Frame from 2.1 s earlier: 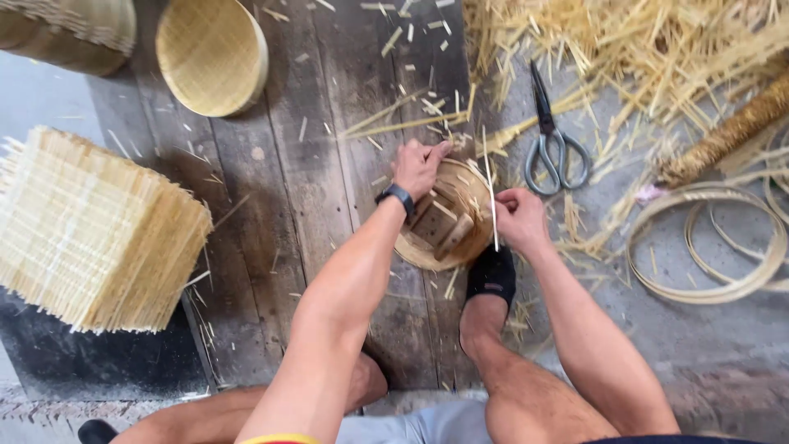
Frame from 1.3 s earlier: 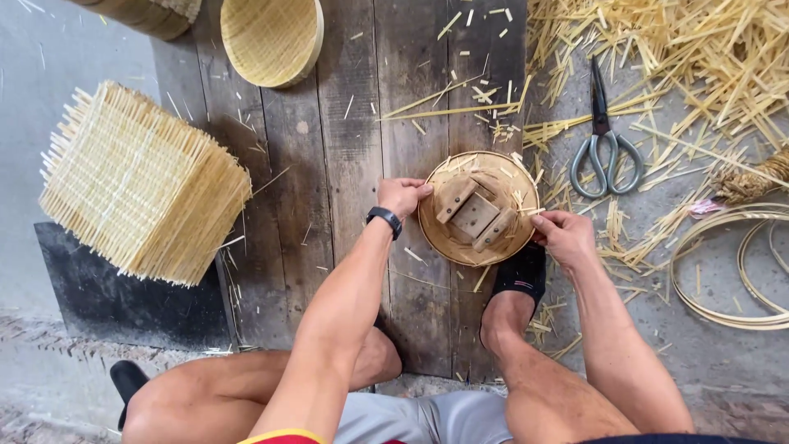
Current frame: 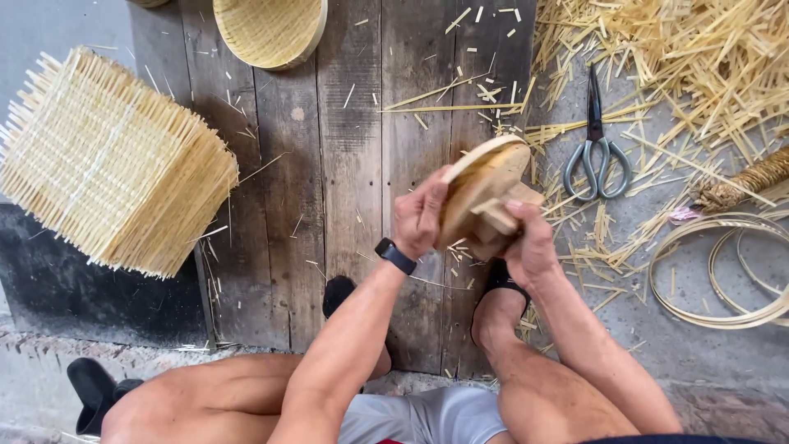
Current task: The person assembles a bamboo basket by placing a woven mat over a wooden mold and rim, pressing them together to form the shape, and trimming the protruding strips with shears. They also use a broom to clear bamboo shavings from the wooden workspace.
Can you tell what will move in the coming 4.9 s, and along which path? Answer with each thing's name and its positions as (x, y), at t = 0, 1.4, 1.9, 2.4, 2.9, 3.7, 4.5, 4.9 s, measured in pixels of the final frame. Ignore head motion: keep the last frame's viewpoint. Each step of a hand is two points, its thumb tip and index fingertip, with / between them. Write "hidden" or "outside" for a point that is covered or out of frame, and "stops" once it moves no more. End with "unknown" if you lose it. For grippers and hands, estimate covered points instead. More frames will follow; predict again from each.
round wooden mold: (488, 197) (573, 217) (567, 217) (484, 191) (440, 178) stops
round woven bamboo basket: (475, 183) (264, 6) (266, 5) (270, 12) (270, 12) (282, 18) outside outside
square woven bamboo mat: (89, 150) (89, 150) (89, 150) (89, 150) (89, 150) (89, 150) (118, 152) (118, 147)
left hand: (436, 184)/(443, 173) (288, 75)/(292, 53) (289, 77)/(295, 55) (437, 170)/(444, 172) (280, 93)/(269, 92) (246, 58)/(236, 53) (184, 182)/(134, 134) (160, 193)/(137, 179)
right hand: (526, 206)/(502, 195) (626, 221)/(609, 204) (613, 221)/(601, 198) (545, 193)/(517, 169) (531, 192)/(541, 184) outside (574, 199)/(582, 181) (486, 188)/(485, 197)

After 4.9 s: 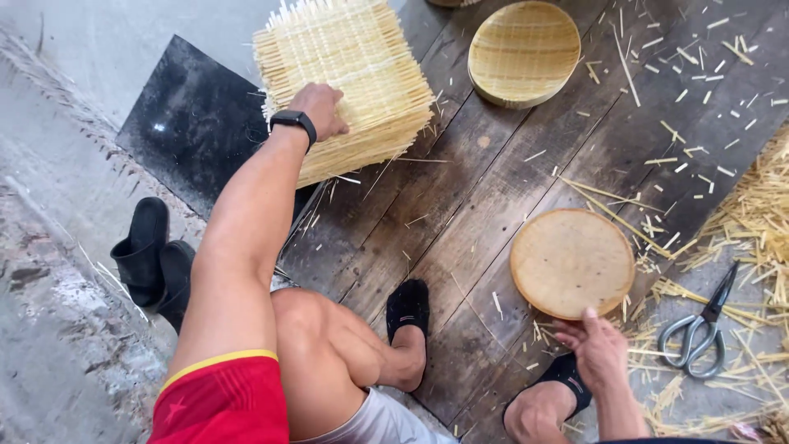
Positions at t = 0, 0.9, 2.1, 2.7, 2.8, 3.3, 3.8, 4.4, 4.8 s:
square woven bamboo mat: (341, 72) (590, 270) (585, 246) (584, 258) stops
thin bamboo hoop: hidden outside outside outside outside outside outside (646, 413) (647, 406)
left hand: (347, 128)/(338, 105) (521, 313)/(550, 303) (532, 293)/(582, 272) (533, 297)/(587, 270) (533, 296)/(587, 269) (534, 297)/(586, 268) (670, 305)/(680, 279) (663, 275)/(641, 327) (648, 260)/(618, 312)
right hand: (591, 309)/(578, 313) (619, 311)/(616, 302) (642, 316)/(650, 318) outside outside outside (704, 428)/(716, 431) (649, 337)/(656, 324) (647, 321)/(652, 308)

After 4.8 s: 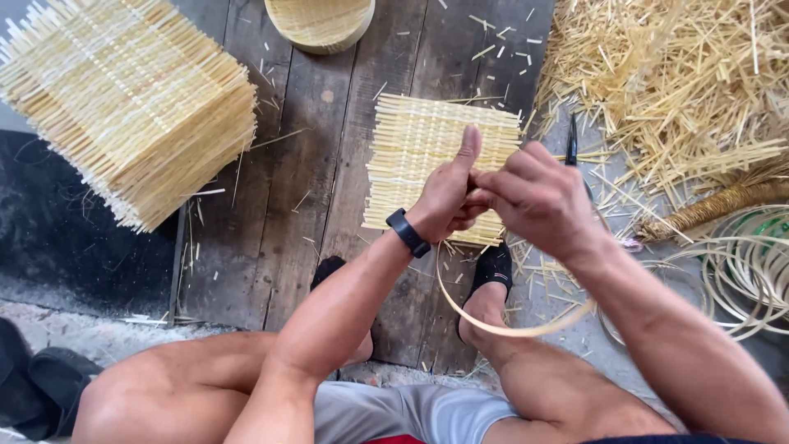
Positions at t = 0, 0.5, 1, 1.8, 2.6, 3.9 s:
square woven bamboo mat: (444, 169) (444, 169) (444, 169) (444, 169) (444, 169) (454, 154)
thin bamboo hoop: (518, 257) (494, 190) (467, 190) (444, 174) (445, 177) (452, 158)
left hand: (473, 134)/(475, 191) (429, 108)/(435, 135) (408, 119)/(397, 150) (390, 162)/(388, 151) (390, 166)/(390, 153) (448, 110)/(450, 110)
right hand: (493, 187)/(490, 174) (593, 115)/(559, 146) (559, 150)/(552, 191) (498, 177)/(505, 172) (498, 181)/(505, 176) (414, 207)/(416, 165)

